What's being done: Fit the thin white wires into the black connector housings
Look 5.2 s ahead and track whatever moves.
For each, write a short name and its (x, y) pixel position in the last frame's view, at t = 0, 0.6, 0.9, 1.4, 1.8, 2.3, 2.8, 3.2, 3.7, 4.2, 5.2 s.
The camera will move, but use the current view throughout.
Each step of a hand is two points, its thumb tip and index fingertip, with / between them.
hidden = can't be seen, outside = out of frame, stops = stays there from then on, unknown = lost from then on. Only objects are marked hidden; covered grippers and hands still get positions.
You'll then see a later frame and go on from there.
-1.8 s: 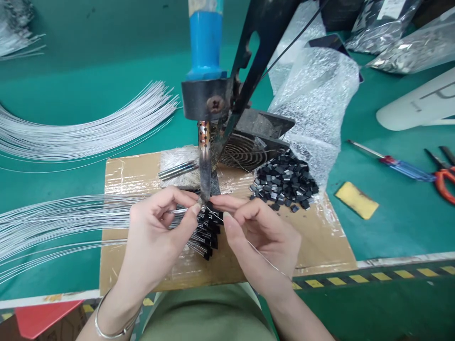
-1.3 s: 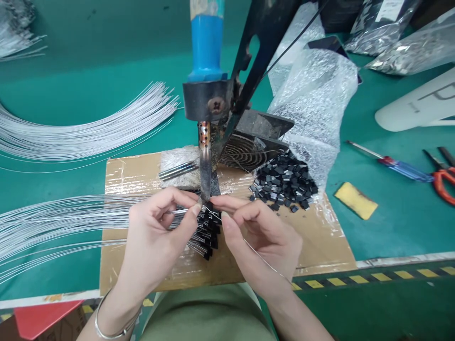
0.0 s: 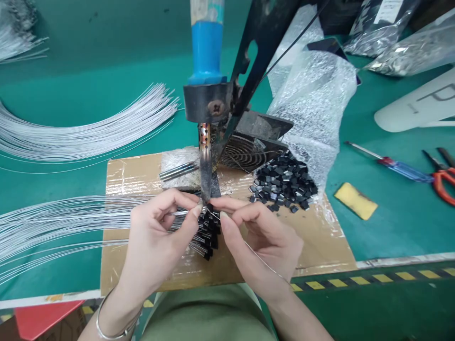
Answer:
thin silver solder wire: (254, 251) (308, 245) (306, 249) (312, 216) (310, 206) (329, 240) (329, 250) (329, 251) (300, 280) (259, 320) (269, 249)
small bunch of thin white wires: hidden hidden hidden hidden (103, 152) (93, 122) (66, 180) (72, 149) (62, 224) (101, 228) (106, 230)
small black connector housing: (209, 207) (207, 215) (205, 217) hidden hidden hidden hidden hidden hidden hidden hidden
left hand: (200, 209)/(202, 216) (195, 214)/(196, 221) (193, 216)/(195, 223) (148, 189)/(152, 186) (140, 141)/(137, 144) (101, 120)/(96, 116) (108, 171)/(104, 178) (91, 131)/(91, 132) (150, 237)/(144, 245) (173, 231)/(173, 238) (196, 245)/(197, 243)
right hand: (221, 218)/(227, 233) (272, 198)/(274, 214) (275, 201)/(278, 215) (326, 203)/(296, 208) (319, 201)/(291, 210) (309, 201)/(287, 211) (307, 200)/(284, 210) (308, 202)/(284, 212) (262, 242)/(245, 220) (224, 266)/(218, 228) (213, 243)/(213, 259)

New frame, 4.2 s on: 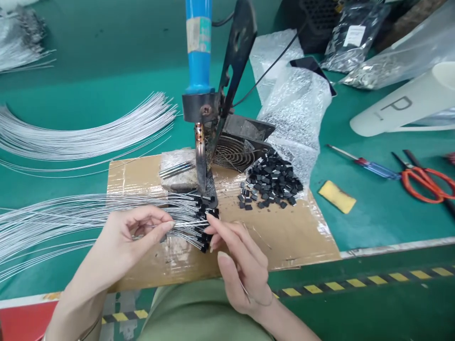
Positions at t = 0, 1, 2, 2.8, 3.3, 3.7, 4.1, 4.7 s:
thin silver solder wire: (249, 296) (259, 237) (249, 239) (248, 234) (248, 234) (248, 235) (250, 235) (246, 236)
small bunch of thin white wires: (107, 218) (111, 222) (118, 216) (117, 218) (117, 218) (117, 220) (117, 221) (116, 224)
left hand: (172, 224)/(171, 231) (193, 236)/(194, 236) (200, 223)/(199, 235) (200, 224)/(200, 235) (198, 221)/(199, 230) (197, 222)/(198, 229) (196, 218)/(197, 227) (195, 217)/(196, 227)
right hand: (219, 254)/(212, 217) (208, 233)/(208, 248) (208, 224)/(203, 221) (211, 221)/(206, 226) (212, 218)/(206, 222) (212, 217)/(207, 222) (217, 215)/(206, 214) (214, 217)/(204, 216)

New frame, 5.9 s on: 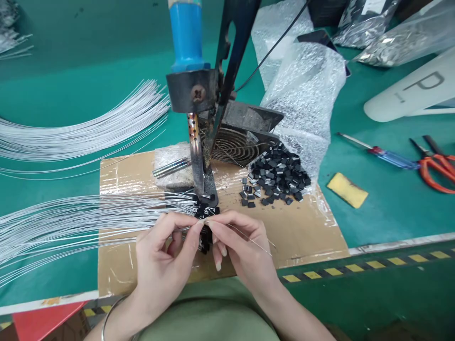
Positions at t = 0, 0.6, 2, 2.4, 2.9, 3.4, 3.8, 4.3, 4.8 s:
thin silver solder wire: (250, 241) (253, 239) (292, 245) (271, 243) (256, 245) (257, 245) (257, 250) (257, 255) (255, 244)
small bunch of thin white wires: (107, 233) (108, 233) (112, 232) (111, 232) (112, 230) (115, 229) (114, 223) (115, 215) (113, 212)
small black connector housing: hidden hidden (256, 203) (221, 217) (205, 220) (206, 220) (207, 216) (203, 210) (203, 202)
left hand: (195, 225)/(199, 230) (195, 224)/(200, 229) (197, 221)/(200, 226) (194, 220)/(195, 224) (199, 225)/(202, 231) (200, 225)/(203, 232) (202, 219)/(202, 226) (200, 212)/(199, 218) (194, 205)/(195, 209)
right hand: (211, 223)/(207, 227) (213, 223)/(208, 227) (257, 205)/(252, 206) (225, 215)/(223, 216) (210, 218)/(205, 218) (210, 220)/(208, 221) (235, 216)/(212, 202) (228, 221)/(233, 236) (218, 216)/(229, 230)

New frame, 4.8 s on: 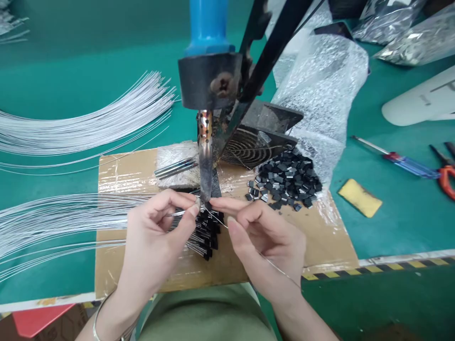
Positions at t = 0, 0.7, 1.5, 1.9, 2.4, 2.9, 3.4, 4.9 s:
thin silver solder wire: (264, 257) (265, 250) (264, 251) (264, 253) (265, 255) (265, 256) (265, 256) (255, 265)
small bunch of thin white wires: (110, 216) (110, 213) (105, 214) (105, 214) (103, 215) stops
right hand: (224, 223)/(235, 239) (226, 218)/(236, 237) (226, 220)/(237, 237) (226, 218)/(237, 237) (224, 219)/(234, 237) (223, 219)/(233, 235) (222, 220)/(231, 233) (219, 225)/(225, 237)

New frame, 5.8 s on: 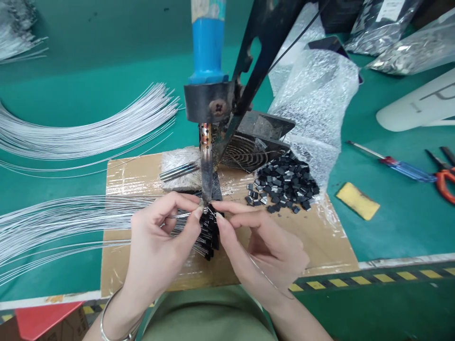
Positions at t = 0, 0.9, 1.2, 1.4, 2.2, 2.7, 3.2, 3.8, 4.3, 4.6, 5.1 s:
thin silver solder wire: (253, 260) (296, 255) (324, 247) (322, 248) (318, 245) (290, 255) (259, 266) (251, 263) (259, 230) (260, 258) (259, 253)
small bunch of thin white wires: (112, 214) (99, 214) hidden hidden hidden hidden hidden hidden hidden hidden hidden
small bunch of thin white wires: hidden hidden (82, 168) (91, 166) (87, 144) (69, 209) (101, 237) (98, 236) (110, 244) (113, 244) (114, 243)
left hand: (200, 212)/(202, 217) (180, 219)/(185, 212) (140, 166)/(136, 158) (146, 145)/(145, 145) (124, 133)/(117, 135) (142, 239)/(139, 252) (171, 240)/(170, 253) (201, 251)/(208, 239) (205, 233)/(204, 245) stops
right hand: (218, 223)/(222, 230) (256, 212)/(260, 224) (288, 202)/(293, 214) (284, 201)/(288, 213) (282, 202)/(283, 212) (267, 225)/(257, 238) (210, 243)/(218, 255) (217, 242)/(219, 256) (276, 215)/(230, 224) (221, 230)/(208, 233) (215, 233)/(209, 230)

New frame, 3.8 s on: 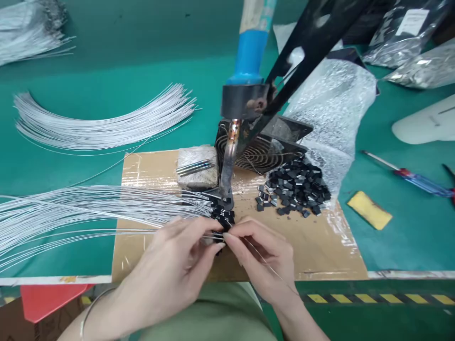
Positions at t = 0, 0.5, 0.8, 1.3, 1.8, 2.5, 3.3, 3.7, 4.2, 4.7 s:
thin silver solder wire: (262, 258) (272, 225) (272, 252) (272, 247) (272, 245) (273, 243) (275, 242) (276, 242) (274, 243) (272, 244)
small bunch of thin white wires: (121, 218) (131, 226) (136, 226) (138, 224) (138, 223) (137, 224) (137, 225) (138, 223) stops
left hand: (212, 243)/(219, 233) (217, 226)/(215, 238) (218, 224)/(215, 237) (218, 223)/(217, 235) (217, 224)/(215, 237) (217, 224)/(216, 237) (217, 226)/(216, 238) (215, 225)/(216, 235) (216, 221)/(216, 230) (213, 220)/(212, 226)
right hand: (228, 235)/(229, 249) (290, 212)/(243, 219) (234, 224)/(221, 225) (228, 226)/(223, 223) (230, 225)/(225, 227) (230, 227)/(225, 228) (234, 225)/(226, 229) (234, 222)/(226, 230) (234, 221)/(226, 222) (227, 222)/(222, 223)

